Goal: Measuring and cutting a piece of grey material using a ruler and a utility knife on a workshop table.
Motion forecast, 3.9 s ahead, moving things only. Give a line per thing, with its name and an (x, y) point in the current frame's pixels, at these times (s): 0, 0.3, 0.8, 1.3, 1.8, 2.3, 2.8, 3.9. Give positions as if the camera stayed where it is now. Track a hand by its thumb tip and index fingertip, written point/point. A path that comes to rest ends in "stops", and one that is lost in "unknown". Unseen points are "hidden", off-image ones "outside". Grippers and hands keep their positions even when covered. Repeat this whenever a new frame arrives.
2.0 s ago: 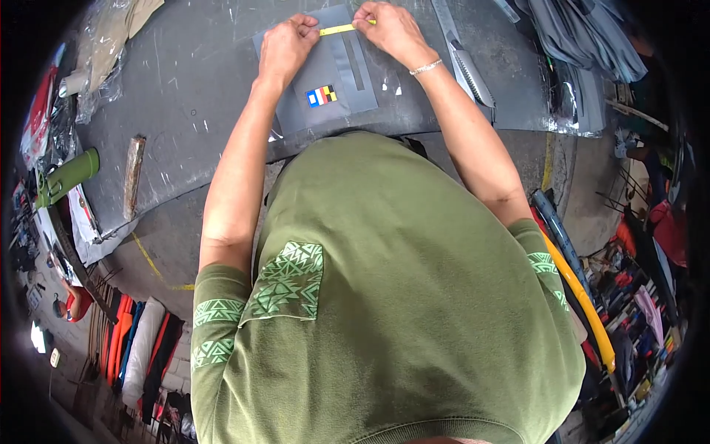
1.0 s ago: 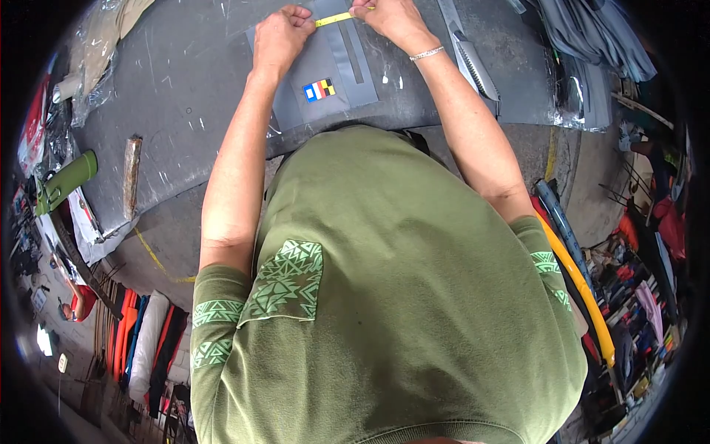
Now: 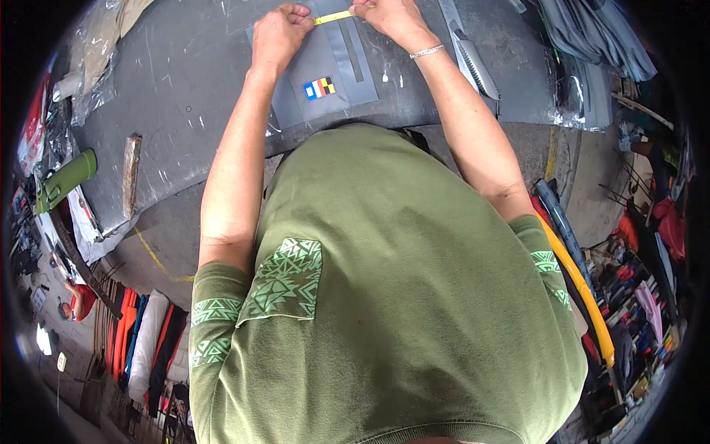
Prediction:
yellow measuring tape: (332, 17) (333, 16) (425, 1) (425, 1) outside outside stops
grey fabric panel with flag patch: (312, 61) (312, 61) (312, 61) (312, 61) (312, 61) (312, 61) (312, 61) (336, 66)
long metal ruler: (453, 26) (453, 26) (453, 26) (453, 26) (453, 26) (453, 26) (492, 31) (379, 91)
silver utility knife: (478, 68) (478, 68) (475, 63) (472, 58) (486, 75) (468, 61) (534, 105) (414, 134)
left hand: (306, 19)/(302, 17) (306, 19)/(303, 17) (323, 15)/(316, 7) (325, 7)/outside outside (146, 11)/(151, 15) (294, 38)/(287, 14) (361, 57)/(340, 7)
right hand: (363, 8)/(365, 6) (365, 8)/(365, 7) outside (461, 73)/(483, 54) (477, 81)/(491, 74) (459, 76)/(477, 59) (524, 95)/(528, 110) (398, 132)/(400, 139)

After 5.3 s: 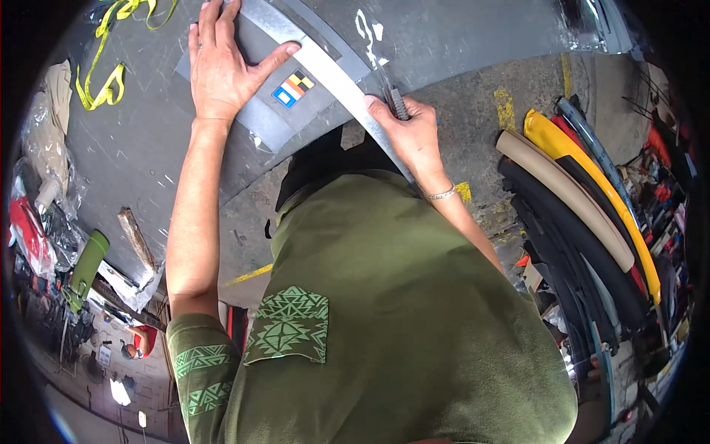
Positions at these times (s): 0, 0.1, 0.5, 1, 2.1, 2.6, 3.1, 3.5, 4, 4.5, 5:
long metal ruler: (335, 75) (333, 74) (317, 65) (304, 53) (319, 64) (314, 64) (320, 65) (322, 66) (316, 66) (324, 67) (320, 73)

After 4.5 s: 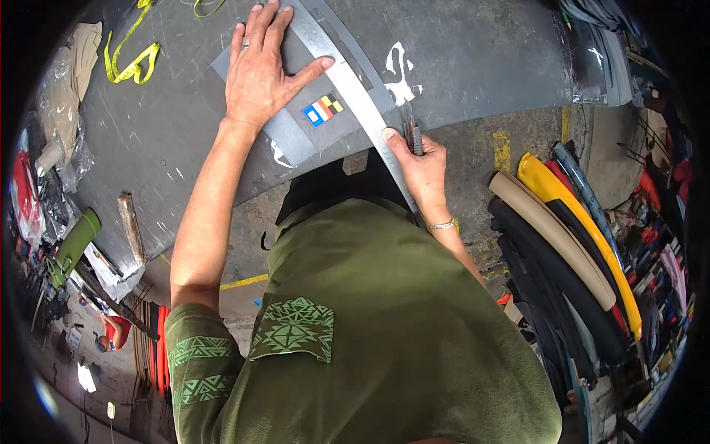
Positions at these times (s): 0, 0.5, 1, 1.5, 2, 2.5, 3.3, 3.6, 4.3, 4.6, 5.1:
grey fabric panel with flag patch: (302, 80) (302, 80) (302, 80) (302, 80) (302, 80) (302, 80) (302, 80) (302, 80) (302, 80) (296, 78) (261, 83)
long metal ruler: (354, 93) (356, 100) (369, 114) (343, 124) (343, 124) (343, 124) (343, 124) (343, 124) (343, 124) (379, 74) (467, 54)
silver utility knife: (415, 135) (412, 134) (426, 122) (334, 36) (332, 34) (334, 35) (355, 71) (372, 95) (423, 149) (451, 166) (520, 96)
right hand: (390, 131)/(401, 153) (387, 130)/(393, 144) (416, 122)/(432, 98) (352, 59)/(341, 20) (354, 59)/(340, 18) (355, 56)/(347, 18) (377, 99)/(358, 54) (393, 120)/(377, 77) (410, 151)/(432, 145) (434, 151)/(446, 156) (508, 97)/(525, 89)

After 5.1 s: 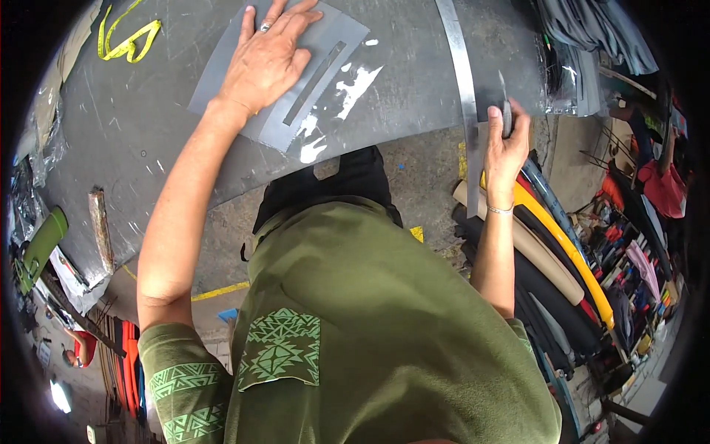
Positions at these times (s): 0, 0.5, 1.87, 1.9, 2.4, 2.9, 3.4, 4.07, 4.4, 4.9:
grey fabric panel with flag patch: (280, 67) (292, 65) (292, 65) (292, 65) (294, 64) (294, 95) (319, 116) (314, 133) (319, 138) (313, 150)
silver utility knife: (506, 113) (389, 61) (382, 56) (382, 57) (432, 64) (417, 99) (457, 100) stops
left hand: (333, 54)/(347, 13) (347, 57)/(328, 16) unknown
right hand: (496, 114)/(510, 108) (405, 77)/(390, 49) (401, 75)/(380, 48) (401, 75)/(379, 49) (422, 76)/(428, 48) (413, 103)/(426, 91) (351, 88)/(360, 80) (331, 89)/(344, 77) (352, 89)/(344, 88) (326, 128)/(344, 116)

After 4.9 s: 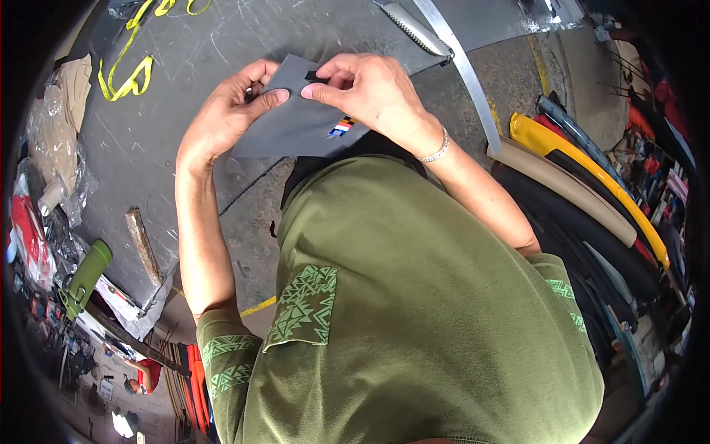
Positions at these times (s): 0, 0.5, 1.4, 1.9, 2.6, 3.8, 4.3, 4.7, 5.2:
grey fabric panel with flag patch: (302, 117) (303, 120) (295, 106) (298, 105) (289, 109) (286, 109) (289, 103) (279, 74) (282, 58)
silver utility knife: (416, 30) (416, 30) (416, 30) (402, 21) (312, 68) (310, 66) (345, 63) (476, 32) (508, 84)
left hand: (292, 93)/(294, 79) (301, 93)/(300, 78) (277, 56)/(277, 38) (287, 50)/(279, 27) (292, 51)/(278, 27) (291, 50)/(278, 26) (274, 52)/(279, 41) (260, 10)/outside (262, 125)/(222, 101)
right hand: (310, 96)/(327, 84) (321, 89)/(335, 84) (492, 79)/(503, 62) (415, 30)/(421, 12) (347, 87)/(328, 50) (343, 88)/(324, 52) (367, 76)/(360, 35) (468, 42)/(480, 19) (495, 76)/(503, 85)

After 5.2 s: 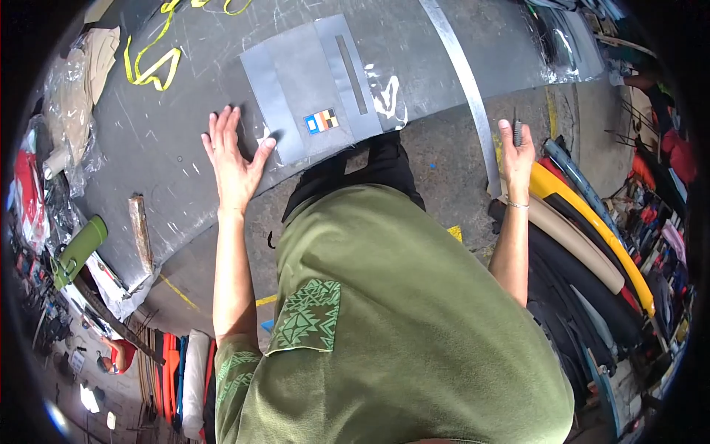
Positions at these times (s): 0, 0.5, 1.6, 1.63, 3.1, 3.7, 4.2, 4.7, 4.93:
grey fabric panel with flag patch: (309, 89) (309, 89) (309, 89) (309, 89) (301, 88) (325, 72) (334, 71) (343, 70) (344, 69)
long metal ruler: (466, 78) (466, 78) (466, 78) (466, 78) (468, 48) (458, 53) (394, 80) stops
silver utility knife: (517, 132) (497, 107) (512, 90) (518, 97) (486, 110) (476, 115) (419, 138) (428, 132) (420, 135)
left hand: (277, 138)/(242, 107) (337, 154)/(330, 146) (451, 143)/(458, 112) (412, 113)/(406, 74) (330, 85)/(335, 68) (348, 77)/(325, 42) unknown
right hand: (506, 122)/(512, 130) (489, 101)/(500, 101) (503, 84)/(503, 94) (507, 91)/(506, 101) (479, 100)/(483, 109) (466, 103)/(463, 112) (411, 133)/(419, 129) (418, 128)/(427, 126) (410, 132)/(418, 135)

